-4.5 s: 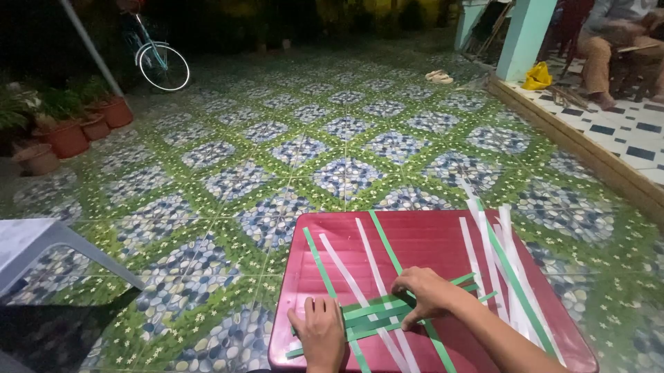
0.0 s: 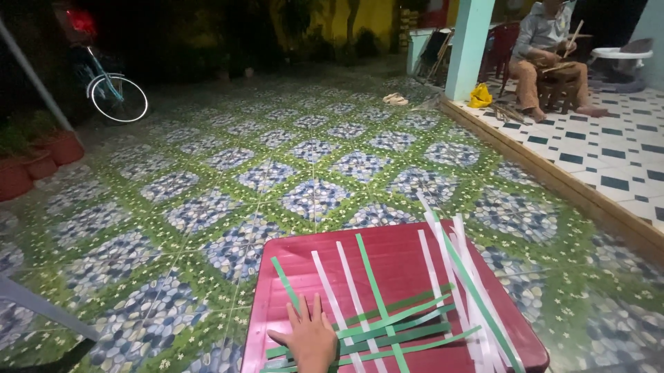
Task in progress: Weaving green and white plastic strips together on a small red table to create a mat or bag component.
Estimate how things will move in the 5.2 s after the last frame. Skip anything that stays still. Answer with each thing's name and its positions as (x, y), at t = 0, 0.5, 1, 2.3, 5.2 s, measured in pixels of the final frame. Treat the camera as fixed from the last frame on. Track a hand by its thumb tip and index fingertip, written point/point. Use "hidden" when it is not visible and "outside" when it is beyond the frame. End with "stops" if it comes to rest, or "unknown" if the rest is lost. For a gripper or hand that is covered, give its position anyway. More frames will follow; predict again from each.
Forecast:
woven green and white strips: (371, 332) (372, 333) (373, 333) (366, 322) (357, 327)
left hand: (323, 314)/(316, 293) (322, 315)/(316, 293) (322, 316)/(315, 294) (345, 328)/(328, 321) (312, 338)/(302, 314)

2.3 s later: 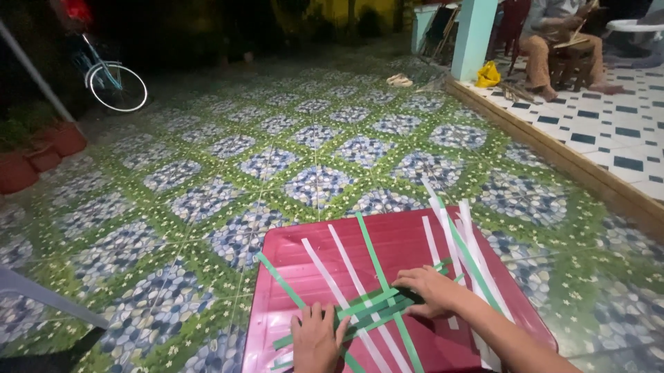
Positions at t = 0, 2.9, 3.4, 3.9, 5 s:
left hand: (347, 317)/(329, 310) (313, 327)/(303, 303) stops
right hand: (404, 314)/(392, 285) (387, 372)/(383, 358) unknown

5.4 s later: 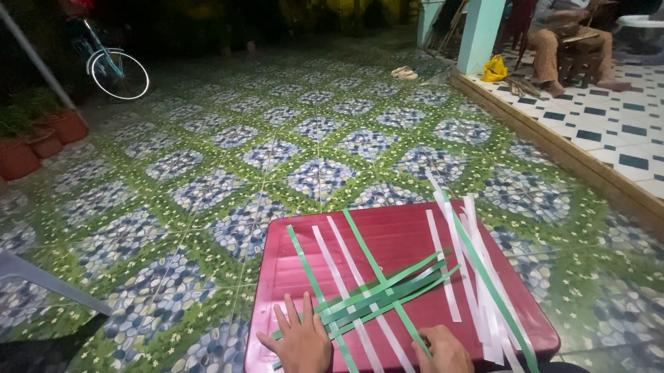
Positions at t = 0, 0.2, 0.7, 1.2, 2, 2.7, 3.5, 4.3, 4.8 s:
woven green and white strips: (360, 306) (360, 306) (360, 306) (359, 306) (360, 306) (350, 307) (348, 302) stops
green plastic strip: (384, 282) (384, 282) (390, 282) (388, 282) (386, 285) (386, 285) (375, 285) stops
left hand: (314, 315)/(305, 292) (314, 315)/(306, 292) (315, 316)/(306, 292) (314, 315)/(305, 292) (314, 317)/(304, 293) (301, 309)/(283, 287) (346, 315)/(331, 288) (344, 316)/(327, 291) (344, 316)/(326, 291)
right hand: (412, 345)/(418, 336) (411, 347)/(418, 336) (419, 345)/(426, 338) (421, 337)/(429, 323) (458, 284)/(465, 276) (464, 293)/(462, 298) (382, 286)/(382, 268) (376, 300)/(379, 283) (386, 318)/(389, 319)

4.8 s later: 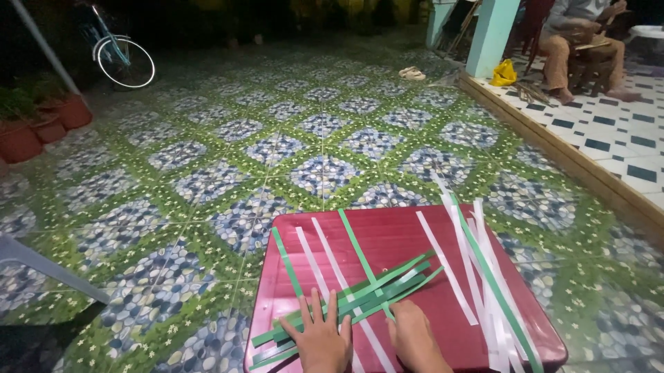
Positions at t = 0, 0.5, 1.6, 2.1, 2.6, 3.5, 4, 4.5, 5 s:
green plastic strip: (377, 287) (376, 288) (376, 288) (376, 288) (376, 288) (376, 285) (374, 286) (370, 283) (360, 286)
left hand: (348, 316)/(332, 291) (348, 316)/(332, 291) (348, 317)/(331, 291) (348, 317)/(331, 292) (350, 279)/(326, 257) (353, 281)/(344, 261) (337, 289)/(335, 272) stops
right hand: (390, 320)/(393, 321) (397, 305)/(396, 298) (441, 259)/(432, 245) (397, 291)/(389, 278) (452, 259)/(458, 259) (362, 338)/(389, 299) (362, 331)/(390, 311) (383, 321)/(382, 315) (387, 320)/(391, 324)

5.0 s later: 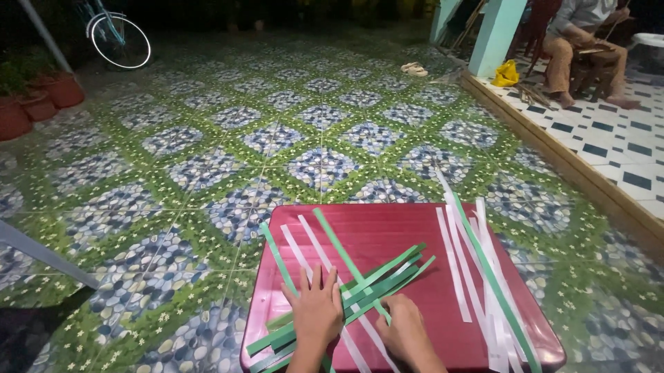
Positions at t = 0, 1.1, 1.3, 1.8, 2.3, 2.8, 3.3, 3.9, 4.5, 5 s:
woven green and white strips: (345, 300) (346, 300) (345, 299) (344, 299) (340, 303) (334, 308) (329, 312) (332, 306) stops
left hand: (338, 286)/(334, 266) (335, 288)/(331, 266) (335, 288)/(331, 266) (331, 288)/(327, 267) (313, 273)/(300, 258) (291, 300)/(277, 282) (286, 322)/(287, 299) (317, 335)/(288, 309) (311, 332)/(292, 307) (311, 333)/(292, 307)
right hand: (387, 317)/(390, 321) (375, 315)/(374, 303) (377, 315)/(372, 306) (375, 314)/(369, 304) (345, 329)/(369, 297) (327, 323)/(360, 285) (321, 332)/(334, 288) (323, 331)/(329, 310) (312, 338)/(322, 309) (325, 362)/(319, 336)

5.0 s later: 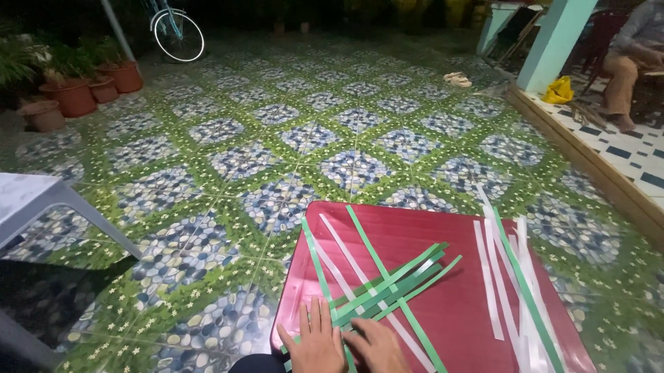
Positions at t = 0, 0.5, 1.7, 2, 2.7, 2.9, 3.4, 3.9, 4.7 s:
right hand: (350, 357)/(346, 330) (353, 363)/(348, 343) (363, 371)/(365, 352) (386, 355)/(389, 346) (412, 353)/(413, 345) (412, 353)/(414, 340) (422, 350)/(426, 333) (427, 349)/(427, 334) (422, 341)/(427, 326)

